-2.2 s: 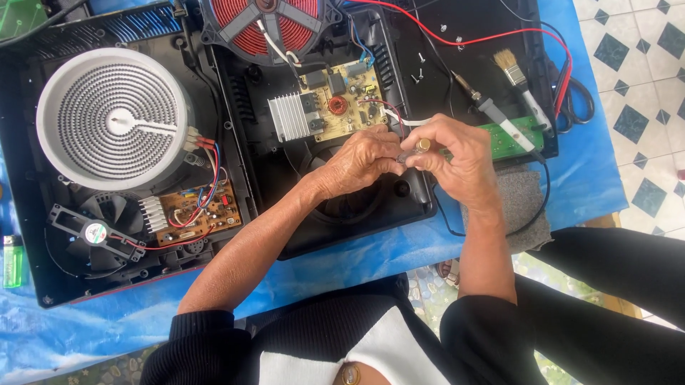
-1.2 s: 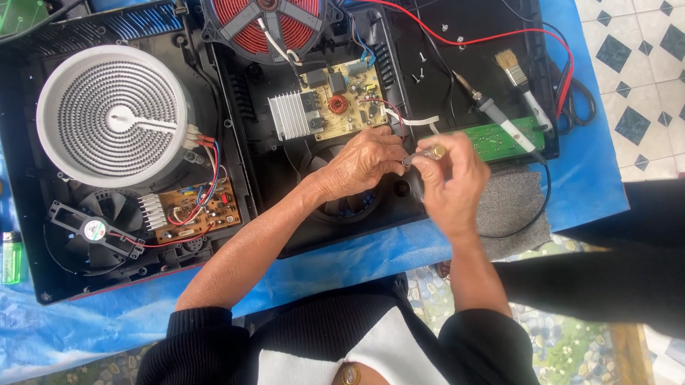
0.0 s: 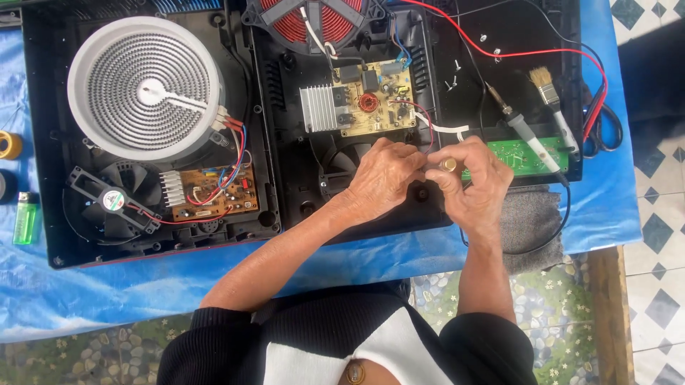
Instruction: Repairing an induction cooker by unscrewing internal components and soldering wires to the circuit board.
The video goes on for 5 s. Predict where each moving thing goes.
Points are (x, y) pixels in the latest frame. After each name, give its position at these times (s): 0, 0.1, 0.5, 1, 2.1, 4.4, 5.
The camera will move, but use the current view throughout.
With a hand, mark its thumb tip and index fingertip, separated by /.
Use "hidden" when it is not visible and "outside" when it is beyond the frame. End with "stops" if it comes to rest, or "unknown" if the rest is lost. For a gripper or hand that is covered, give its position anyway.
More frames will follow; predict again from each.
clear tester screwdriver: (444, 165) (446, 168) (457, 192) (442, 195) (456, 217) (491, 201) (439, 76)
copper induction coil: (312, 9) (312, 9) (312, 9) (312, 9) (312, 9) (308, 1) (325, 0)
left hand: (430, 175)/(414, 176) (428, 175)/(415, 176) (427, 184)/(426, 180) (386, 209)/(386, 197) outside outside (292, 10)/(281, 3)
right hand: (423, 172)/(433, 157) (427, 172)/(439, 158) (435, 180)/(464, 182) (443, 196)/(451, 191) (477, 231)/(470, 222) (517, 198)/(502, 195) (369, 71)/(381, 20)

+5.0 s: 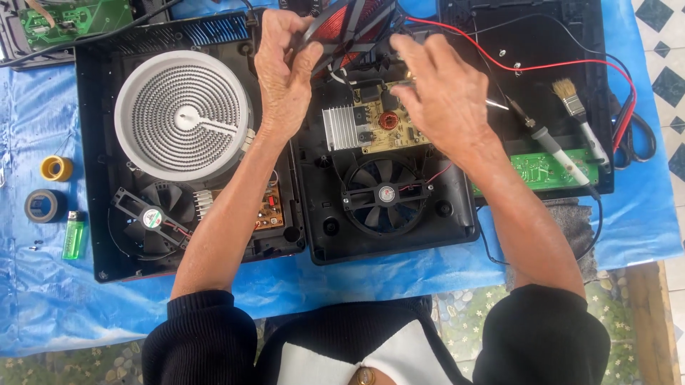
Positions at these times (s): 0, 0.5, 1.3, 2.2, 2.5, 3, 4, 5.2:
clear tester screwdriver: (458, 91) (445, 86) (415, 109) (416, 129) (421, 132) (438, 135) (437, 134) (446, 134)
copper induction coil: (348, 29) (344, 33) (377, 64) (371, 84) stops
left hand: (316, 40)/(306, 33) (316, 48)/(308, 37) (343, 80)/(357, 74) (365, 101)/(380, 98) (371, 101)/(384, 101) (381, 100)/(389, 106) (386, 115)/(391, 106) (381, 100)/(392, 107)
right hand: (388, 88)/(399, 41) (394, 85)/(397, 79) (393, 123)/(396, 126) (398, 139)/(400, 132) (399, 140)/(403, 131) (410, 131)/(404, 138) (400, 141)/(401, 136) (399, 142)/(415, 133)

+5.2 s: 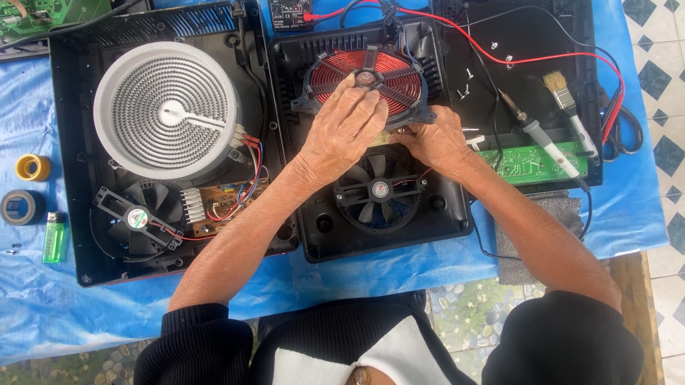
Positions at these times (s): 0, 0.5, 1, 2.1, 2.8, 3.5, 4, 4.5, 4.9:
clear tester screwdriver: (437, 130) (439, 128) hidden (441, 136) (449, 105) (413, 59) (460, 86) (525, 177) (502, 169)
copper induction coil: (365, 81) (365, 81) (364, 82) (363, 84) (360, 59) (307, 26) (305, 25) stops
left hand: (372, 96)/(383, 103) (371, 96)/(381, 102) (378, 111)/(379, 103) (366, 101)/(376, 106) (339, 65)/(337, 58) (268, 7)/(265, 5) (272, 15)/outside (310, 76)/(274, 21) (370, 235)/(374, 228)
right hand: (390, 138)/(406, 129) (393, 137)/(394, 129) (392, 134)/(404, 128) (390, 138)/(397, 124) (406, 100)/(404, 100) (371, 55)/(366, 54) (422, 77)/(416, 77) (514, 192)/(518, 180) (496, 179)/(494, 171)

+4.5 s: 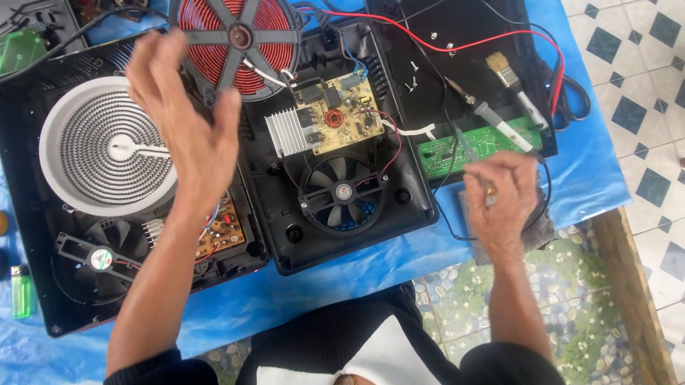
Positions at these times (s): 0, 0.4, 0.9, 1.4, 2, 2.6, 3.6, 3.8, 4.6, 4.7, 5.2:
clear tester screwdriver: (471, 158) (453, 153) (438, 142) (438, 142) (438, 142) (445, 129) (472, 111) (443, 113) stops
soldering iron: (497, 121) (497, 121) (497, 121) (498, 122) (458, 218) (374, 265) (375, 234) (372, 187) (455, 144) (449, 140) (436, 115)
left hand: (235, 93)/(191, 44) (334, 237)/(337, 229) (343, 249)/(345, 244) (339, 255)/(339, 246) (393, 223)/(396, 200) (368, 245)/(371, 242) (356, 217)/(359, 209) (349, 202)/(342, 183) (311, 221)/(297, 218) (232, 226)/(237, 229) outside
right hand: (465, 173)/(468, 161) (452, 163)/(448, 155) (448, 156)/(448, 135) (507, 133)/(513, 125) (434, 209)/(431, 200) (425, 152)/(435, 139) (476, 130)/(478, 120) (515, 119)/(512, 116) (441, 151)/(431, 122) (438, 143)/(433, 115) (449, 129)/(437, 125)

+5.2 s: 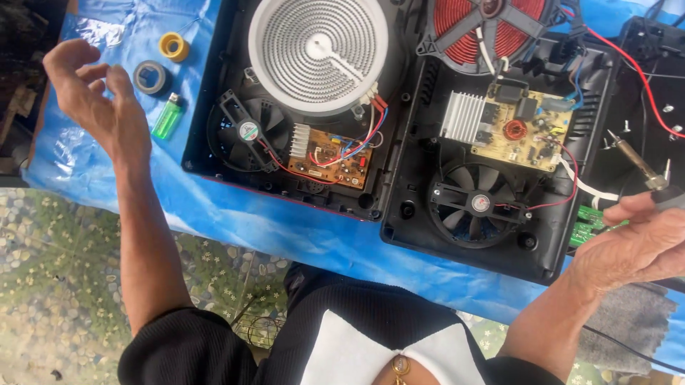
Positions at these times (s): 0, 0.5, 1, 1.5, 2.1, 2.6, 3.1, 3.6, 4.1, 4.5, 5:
soldering iron: (664, 192) (651, 187) (647, 216) (627, 230) (605, 217) outside (683, 222) outside (666, 219) (680, 214) outside
yellow solder spool: (173, 47) (178, 46) (145, 14) (434, 153) (474, 175) (520, 149) (593, 149) (571, 138) (545, 141) (548, 143) (470, 130)
left hand: (116, 78)/(100, 47) (183, 54)/(173, 32) (155, 16)/outside (437, 169)/(450, 130) (487, 197)/(502, 158) (538, 168)/(562, 132) (604, 162)/(614, 135) (586, 152)/(587, 124) (544, 151)/(535, 134) (547, 150)/(526, 141) (476, 142)/(469, 130)
right hand: (680, 215)/(652, 202) (673, 208)/(641, 200) (675, 213)/(658, 204) (572, 173)/(562, 159) (529, 157)/(535, 156) (633, 144)/(601, 140) (592, 151)/(623, 120) (601, 140)/(612, 131) (594, 147)/(591, 144) (594, 135)/(604, 147) outside/(672, 172)

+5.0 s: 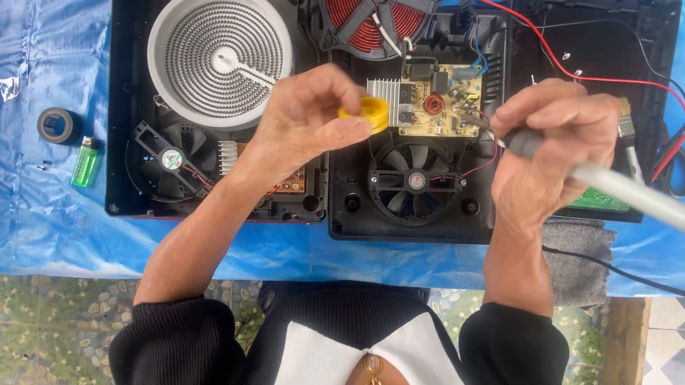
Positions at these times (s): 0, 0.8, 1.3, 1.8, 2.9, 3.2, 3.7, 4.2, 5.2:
soldering iron: (573, 166) (369, 166) (343, 171) (337, 181) (336, 188) stops
yellow solder spool: (365, 115) (250, 192) (244, 193) (248, 193) (249, 197) stops
left hand: (363, 127)/(357, 116) (268, 202)/(252, 192) (263, 198)/(242, 188) (267, 196)/(245, 185) (270, 196)/(246, 187) (271, 194)/(247, 187) stops
right hand: (564, 144)/(538, 118) (319, 184)/(321, 160) (310, 179)/(314, 163) (303, 188)/(308, 172) (303, 194)/(304, 178) stops

